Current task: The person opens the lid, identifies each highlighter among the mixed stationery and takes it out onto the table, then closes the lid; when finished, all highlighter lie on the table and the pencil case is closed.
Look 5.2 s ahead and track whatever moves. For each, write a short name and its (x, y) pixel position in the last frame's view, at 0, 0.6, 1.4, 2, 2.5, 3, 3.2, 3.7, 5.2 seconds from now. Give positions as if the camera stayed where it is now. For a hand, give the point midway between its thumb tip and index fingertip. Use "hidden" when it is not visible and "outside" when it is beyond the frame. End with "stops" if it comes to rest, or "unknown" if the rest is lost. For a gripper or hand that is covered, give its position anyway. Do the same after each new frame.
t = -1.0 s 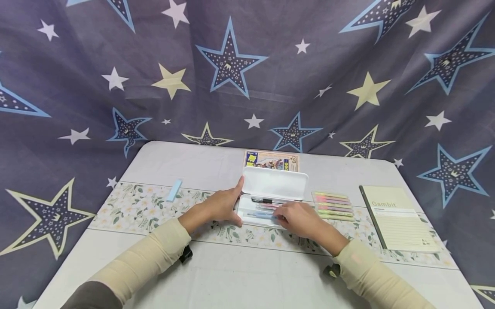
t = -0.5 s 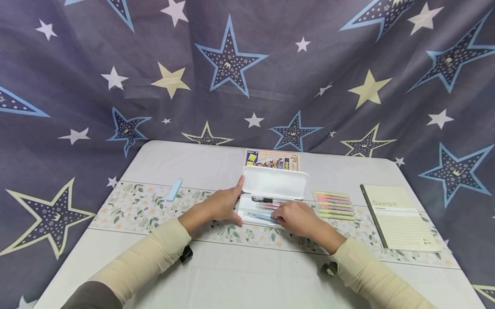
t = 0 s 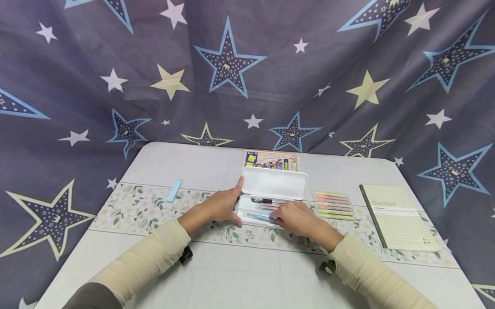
blue highlighter: (265, 217) (268, 214) (287, 211) (305, 212) (320, 214) (328, 216) (331, 217) (334, 221) (335, 221)
right hand: (271, 219) (276, 215) (295, 213) (314, 215) (325, 217) (332, 220) (336, 221) (343, 222) (326, 202)

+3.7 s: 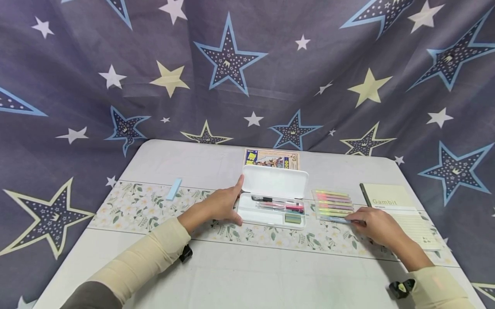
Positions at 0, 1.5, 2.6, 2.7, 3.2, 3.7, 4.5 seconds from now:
white plastic pencil case: (272, 197) (272, 197) (273, 197) (273, 197) (273, 197) (273, 198) (272, 210)
right hand: (344, 221) (327, 201) (301, 174) (301, 174) (301, 175) (302, 179) (301, 205)

